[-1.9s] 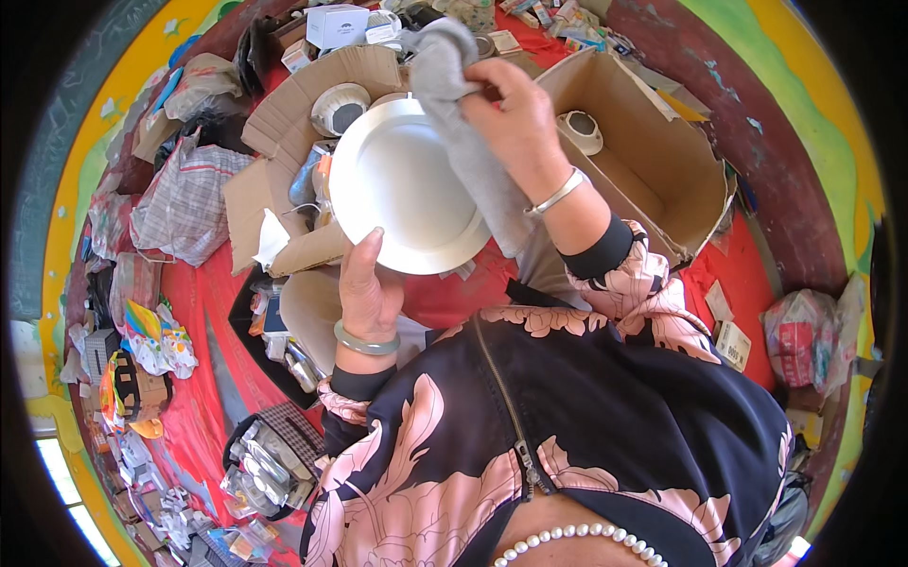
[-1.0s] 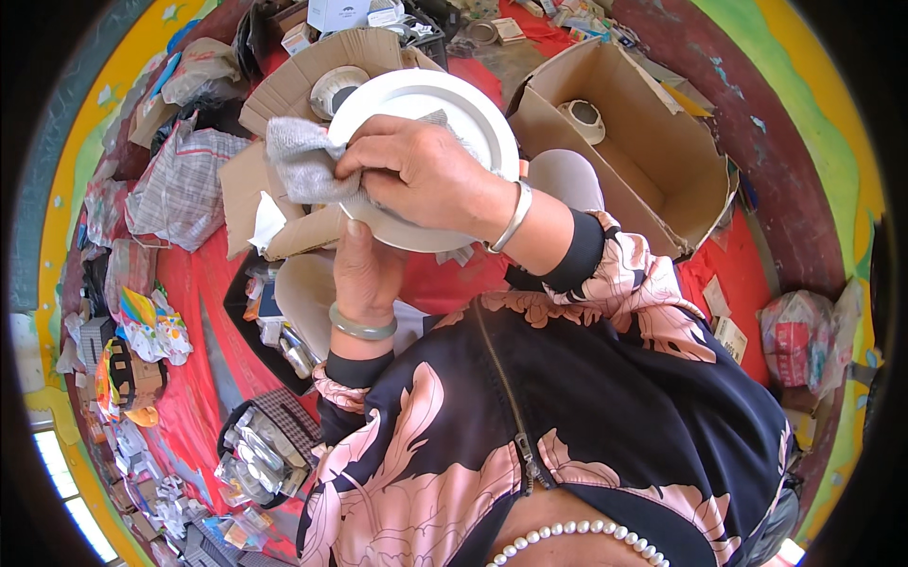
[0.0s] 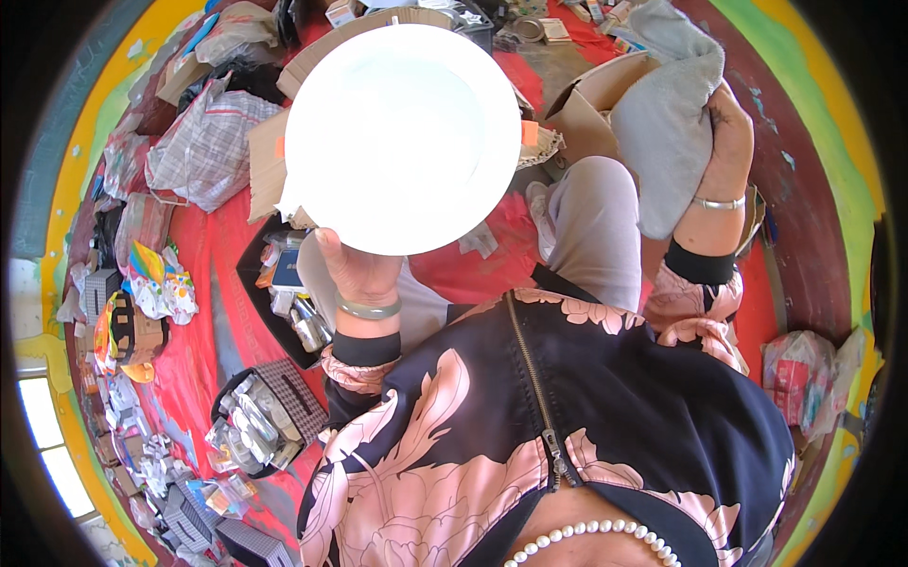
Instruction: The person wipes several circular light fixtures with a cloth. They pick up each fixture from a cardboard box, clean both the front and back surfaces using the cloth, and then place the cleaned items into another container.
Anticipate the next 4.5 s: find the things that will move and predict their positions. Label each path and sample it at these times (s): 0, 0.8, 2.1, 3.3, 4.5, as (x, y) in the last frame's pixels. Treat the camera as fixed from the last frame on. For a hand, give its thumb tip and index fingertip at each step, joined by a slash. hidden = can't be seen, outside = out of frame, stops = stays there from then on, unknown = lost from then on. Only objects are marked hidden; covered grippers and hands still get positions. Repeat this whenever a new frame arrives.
large round white light fixture: (403, 139) (261, 168) (309, 156) (383, 152) (400, 148)
gray cloth: (664, 120) (523, 142) (522, 197) stops
stained white wipe: (478, 240) (478, 240) hidden (606, 145) (629, 138)
left hand: (323, 234)/(347, 170) (231, 261)/(227, 201) (266, 202)/(264, 192) (325, 216)/(340, 173) (335, 229)/(349, 176)
right hand: (704, 95)/(684, 62) (545, 84)/(532, 70) (497, 196)/(498, 197) (694, 135)/(666, 139) (620, 101)/(593, 64)

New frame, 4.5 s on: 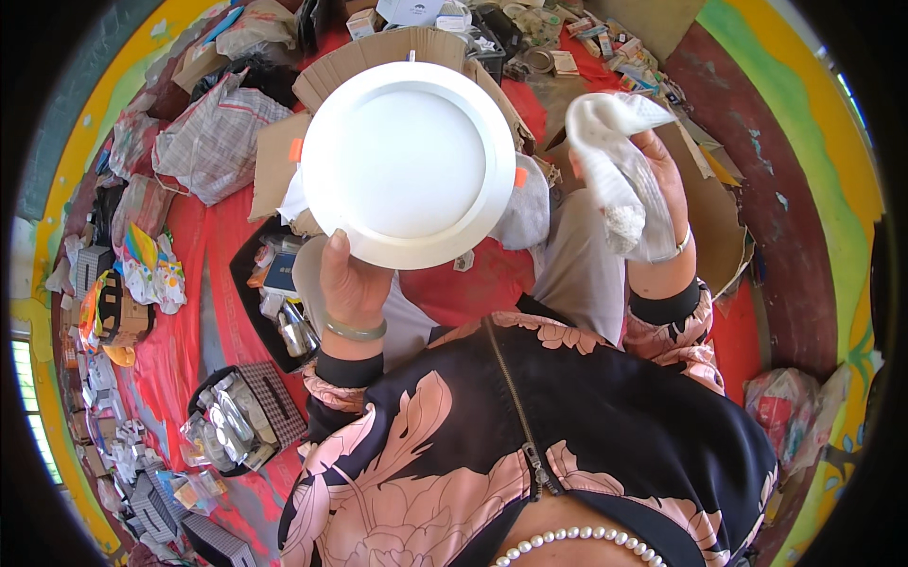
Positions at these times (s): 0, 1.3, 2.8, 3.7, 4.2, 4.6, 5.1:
large round white light fixture: (407, 164) (452, 161) (446, 169) (423, 166) (465, 175) (428, 169) (413, 162)
stained white wipe: (621, 173) (398, 228) (467, 130) (494, 122) (374, 124) (477, 114) (501, 195)
left hand: (338, 233)/(356, 185) (387, 230)/(397, 181) (396, 232)/(396, 187) (379, 238)/(378, 190) (421, 247)/(408, 196) (380, 243)/(378, 195) (351, 221)/(357, 181)
right hand: (618, 138)/(596, 102) (421, 216)/(407, 213) (499, 149)/(501, 144) (534, 131)/(530, 121) (427, 161)/(398, 122) (508, 126)/(488, 94) (537, 185)/(513, 163)

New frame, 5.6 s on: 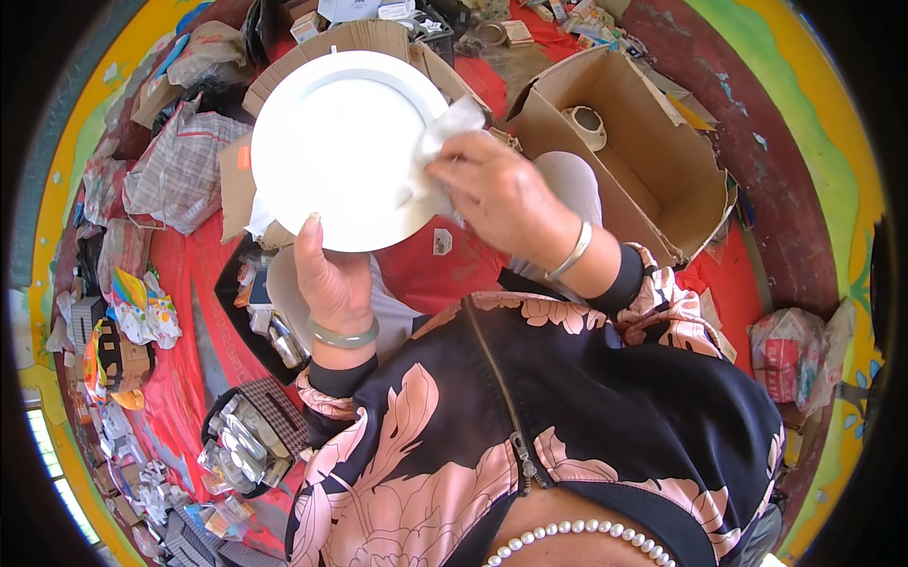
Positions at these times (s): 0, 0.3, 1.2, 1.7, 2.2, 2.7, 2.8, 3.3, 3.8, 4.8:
large round white light fixture: (353, 150) (363, 154) (370, 151) (373, 166) (432, 169) (428, 171) (428, 173) (406, 168) (421, 170) (384, 171)
stained white wipe: (443, 149) (399, 216) (379, 210) (418, 147) (332, 191) (328, 206) (335, 163) (364, 186) (364, 186) (425, 133)
left hand: (309, 219)/(309, 176) (310, 221)/(317, 179) (300, 211)/(333, 172) (323, 215)/(333, 178) (386, 217)/(378, 175) (393, 225)/(379, 179) (396, 227)/(380, 180) (371, 224)/(359, 180) (373, 223)/(368, 178) (337, 232)/(336, 192)
right hand: (459, 190)/(433, 173) (429, 240)/(399, 216) (420, 239)/(384, 215) (444, 140)/(423, 110) (382, 182)/(350, 170) (384, 194)/(350, 183) (392, 167)/(360, 152) (402, 168)/(377, 152) (392, 191)/(376, 177) (439, 133)/(428, 128)

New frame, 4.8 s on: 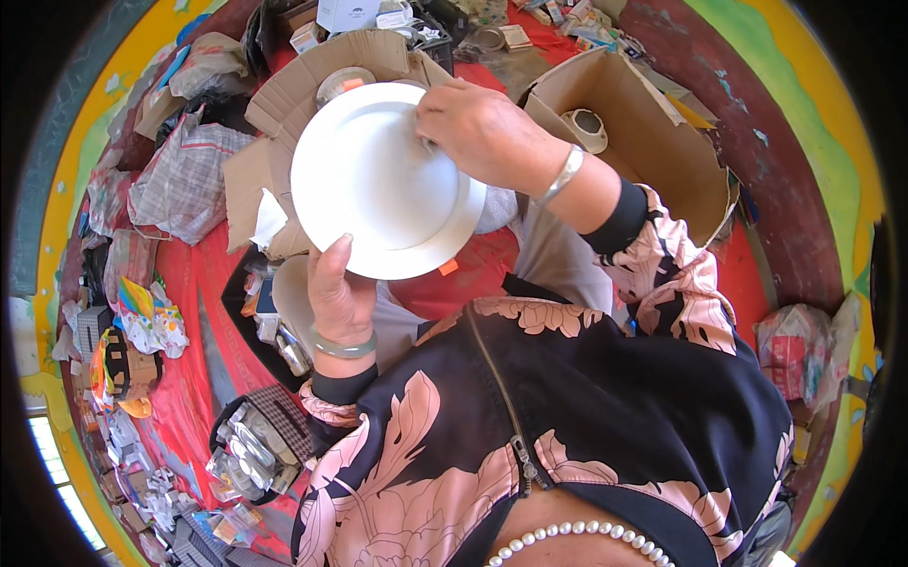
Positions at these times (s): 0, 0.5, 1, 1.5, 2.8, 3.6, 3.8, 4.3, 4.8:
large round white light fixture: (387, 180) (365, 182) (268, 202) (235, 229) (307, 198) (387, 182) (387, 185) (376, 181) (370, 185)
gray cloth: (497, 208) (497, 208) (497, 208) (497, 208) (497, 95) (327, 242) (403, 174) (450, 151) (440, 118)
stained white wipe: (427, 142) (413, 216) (416, 125) (377, 206) (397, 230) stops
left hand: (342, 241)/(341, 201) (327, 246)/(321, 203) (235, 270)/(230, 235) (211, 298)/(206, 263) (273, 259)/(267, 223) (354, 246)/(341, 207) (343, 243)/(342, 204) (334, 242)/(327, 204) (321, 246)/(325, 204)
right hand: (442, 142)/(430, 137) (433, 212)/(420, 211) (434, 105)/(427, 97) (384, 169)/(376, 171) (533, 59)/(522, 47) (392, 235)/(346, 236) (432, 135)/(396, 130) (372, 207)/(335, 206) (381, 219)/(346, 211)

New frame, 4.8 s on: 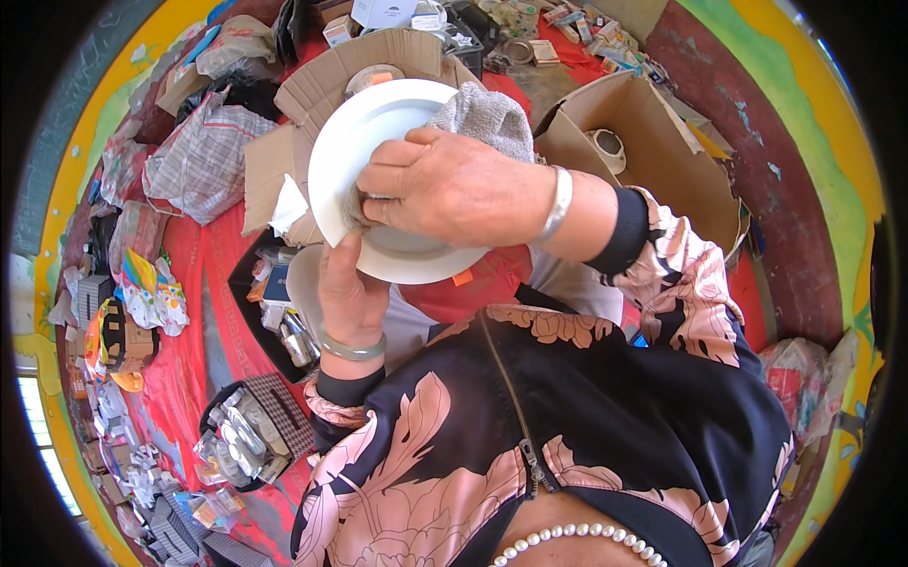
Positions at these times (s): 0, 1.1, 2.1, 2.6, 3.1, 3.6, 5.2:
large round white light fixture: (404, 181) (388, 183) (412, 159) (392, 173) (378, 180) (433, 173) (430, 185)
gray cloth: (484, 123) (427, 122) (326, 178) (437, 175) (455, 150) (486, 152) (421, 94)
left hand: (350, 236)/(356, 196) (343, 226)/(351, 188) (322, 232)/(350, 182) (295, 228)/(333, 192) (303, 223)/(326, 181) (384, 228)/(380, 184) (371, 226)/(381, 186)
right hand: (416, 215)/(382, 203) (471, 43)/(447, 15) (373, 205)/(335, 177) (416, 288)/(391, 287) (485, 133)/(448, 128) (376, 191)/(363, 179) (422, 99)/(417, 62)

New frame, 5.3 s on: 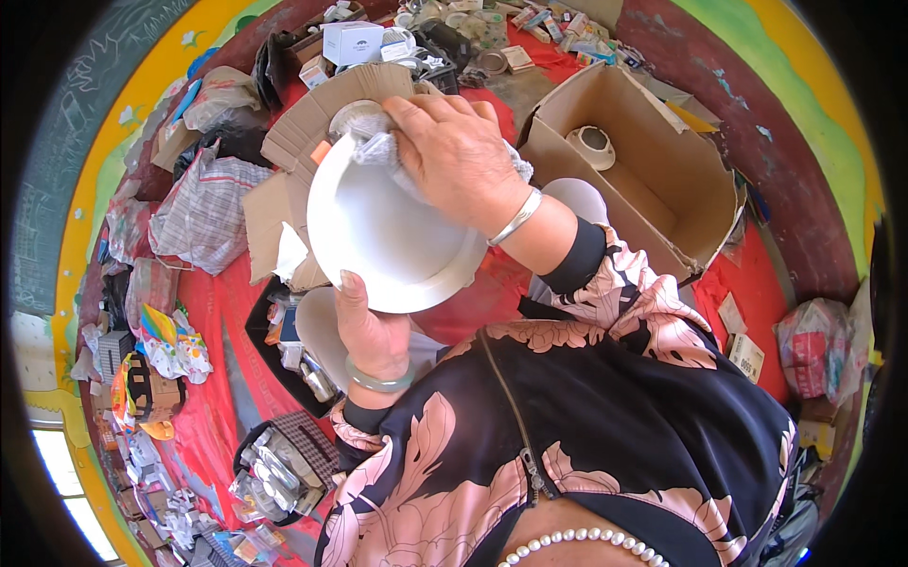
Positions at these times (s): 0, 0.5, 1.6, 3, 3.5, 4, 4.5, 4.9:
large round white light fixture: (399, 218) (371, 209) (323, 163) (310, 182) (288, 202) (320, 184) (365, 163) (363, 177)
gray cloth: (383, 149) (483, 163) (381, 242) (568, 152) (556, 98) (421, 115) (408, 121) (378, 146)
left hand: (345, 276)/(353, 231) (296, 274)/(316, 229) (261, 261)/(269, 179) (249, 265)/(252, 205) (230, 286)/(229, 233) (248, 249)/(274, 195) (288, 243)/(310, 181) (285, 251)/(305, 197)
right hand: (404, 137)/(395, 105) (504, 143)/(490, 112) (394, 230)/(384, 227) (593, 90)/(555, 72) (580, 42)/(566, 28) (454, 55)/(453, 31) (360, 176)/(322, 142) (374, 233)/(323, 227)

